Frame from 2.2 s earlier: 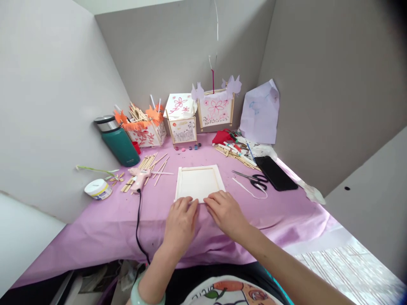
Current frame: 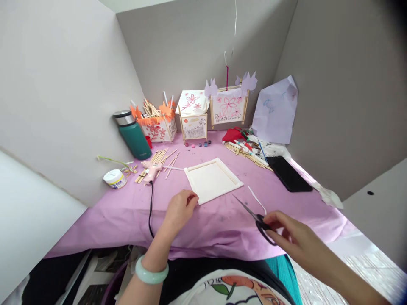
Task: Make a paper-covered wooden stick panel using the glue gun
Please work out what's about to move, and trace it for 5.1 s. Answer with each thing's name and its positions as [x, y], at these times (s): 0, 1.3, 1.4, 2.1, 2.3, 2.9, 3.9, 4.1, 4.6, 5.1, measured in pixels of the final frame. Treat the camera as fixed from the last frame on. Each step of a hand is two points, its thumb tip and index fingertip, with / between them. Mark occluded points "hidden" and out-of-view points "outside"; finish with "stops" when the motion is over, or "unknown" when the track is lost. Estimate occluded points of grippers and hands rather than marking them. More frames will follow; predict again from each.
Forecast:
black-handled scissors: [256, 218] [201, 227] [202, 226] [197, 224] [197, 221] [198, 217] stops
right hand: [263, 233]/[261, 229] [207, 232]/[198, 231] [207, 230]/[198, 230] [201, 231]/[193, 228] [201, 226]/[193, 224] [202, 222]/[193, 221] [203, 221]/[194, 220] [202, 223]/[194, 220] [203, 223]/[194, 220] [202, 219]/[193, 218]

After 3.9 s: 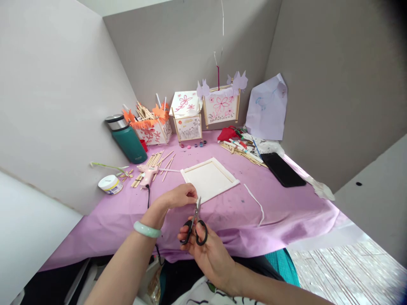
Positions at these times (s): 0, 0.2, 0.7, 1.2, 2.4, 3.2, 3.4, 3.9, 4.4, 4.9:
black-handled scissors: [196, 218] [195, 219] [196, 218] [195, 216] [196, 214] [194, 220] [196, 217] [194, 215] [195, 216] [210, 212]
left hand: [196, 202]/[195, 202] [195, 201]/[195, 201] [195, 201]/[194, 202] [195, 201]/[195, 203] [194, 201]/[194, 203] [194, 199]/[194, 201] [194, 200]/[193, 201] [194, 200]/[193, 202] [196, 200]/[194, 203] [205, 199]/[202, 202]
right hand: [200, 222]/[191, 221] [199, 224]/[191, 222] [200, 224]/[192, 222] [199, 219]/[191, 220] [199, 218]/[192, 218] [200, 224]/[191, 222] [201, 222]/[192, 221] [198, 219]/[191, 218] [196, 221]/[193, 219] [213, 213]/[203, 217]

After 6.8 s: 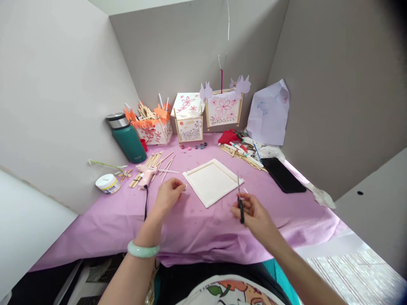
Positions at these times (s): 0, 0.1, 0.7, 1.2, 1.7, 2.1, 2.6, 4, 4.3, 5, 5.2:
white paper panel with wooden stick frame: [212, 181] [212, 181] [212, 181] [207, 183] [208, 183] [207, 184] [209, 183] [208, 186] [208, 185] stops
black-handled scissors: [240, 199] [246, 189] [249, 173] [253, 176] stops
left hand: [184, 186]/[182, 188] [172, 183]/[172, 184] [192, 187]/[189, 187] [181, 184]/[183, 178] [174, 197]/[178, 195] [176, 196]/[180, 195] [187, 187]/[185, 185] [201, 181]/[195, 172] [202, 182]/[197, 172] [216, 192]/[209, 180] [215, 192]/[210, 180]
right hand: [231, 208]/[235, 197] [241, 197]/[245, 187] [253, 175]/[251, 178] [230, 188]/[228, 184] [188, 202]/[183, 201] [186, 203]/[186, 202] [232, 183]/[233, 185] [229, 172]/[228, 172] [227, 176]/[231, 180] [224, 195]/[230, 200] [231, 201]/[233, 204]

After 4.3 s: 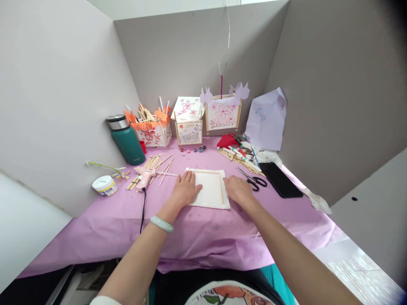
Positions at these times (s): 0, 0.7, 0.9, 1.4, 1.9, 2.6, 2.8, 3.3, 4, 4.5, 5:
left hand: [201, 185]/[196, 175] [214, 195]/[208, 183] [214, 195]/[208, 183] [187, 185]/[191, 179] [180, 204]/[184, 205] [175, 198]/[178, 196] [175, 198]/[178, 195] [173, 202]/[178, 199] [182, 205]/[188, 200] [175, 203]/[180, 200] [174, 202]/[181, 202]
right hand: [226, 179]/[229, 183] [223, 198]/[228, 203] [230, 204]/[231, 208] [209, 205]/[207, 207] [208, 205]/[208, 208] [191, 199]/[190, 197] [184, 194]/[185, 195] [225, 188]/[220, 183] [192, 205]/[191, 206] [187, 203]/[186, 202] [188, 203]/[188, 201]

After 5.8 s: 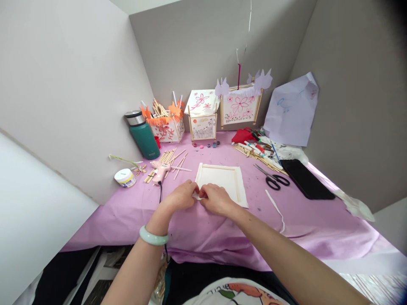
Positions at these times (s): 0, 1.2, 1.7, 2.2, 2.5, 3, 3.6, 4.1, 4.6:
pink hot glue gun: [162, 170] [162, 170] [160, 170] [176, 164] [226, 183] [218, 197] [213, 198] stops
left hand: [191, 199]/[198, 196] [192, 196]/[196, 198] [163, 177]/[154, 175] [178, 179]/[174, 177] [218, 210]/[220, 200] [191, 199]/[196, 196] [191, 199]/[194, 200] stops
right hand: [204, 199]/[201, 197] [199, 198]/[201, 196] [199, 197]/[201, 197] [198, 192]/[197, 193] [217, 193]/[211, 192] [214, 210]/[210, 208] [211, 211]/[206, 210] [210, 210]/[211, 218] [209, 210]/[212, 216]

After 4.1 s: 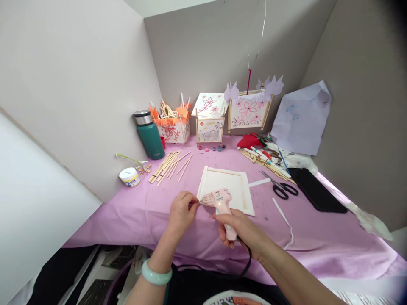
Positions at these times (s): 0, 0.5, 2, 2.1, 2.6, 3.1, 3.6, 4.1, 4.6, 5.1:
pink hot glue gun: [220, 204] [221, 204] [219, 202] [220, 201] [216, 203] [223, 203] [233, 201] [241, 199] [204, 175] [159, 171]
left hand: [195, 203]/[197, 205] [195, 203]/[197, 205] [193, 200]/[197, 200] [192, 201]/[197, 200] [192, 203]/[196, 201] [192, 202]/[196, 201] [196, 202]/[201, 201] [211, 207]/[212, 205] [205, 193]/[206, 196] [161, 174]/[158, 177]
right hand: [216, 216]/[217, 224] [215, 216]/[218, 223] [217, 217]/[215, 218] [217, 216]/[214, 217] [214, 218]/[211, 217] [220, 218]/[218, 219] [230, 217]/[225, 215] [233, 210]/[226, 206] [208, 192]/[200, 188] [233, 206]/[228, 205]

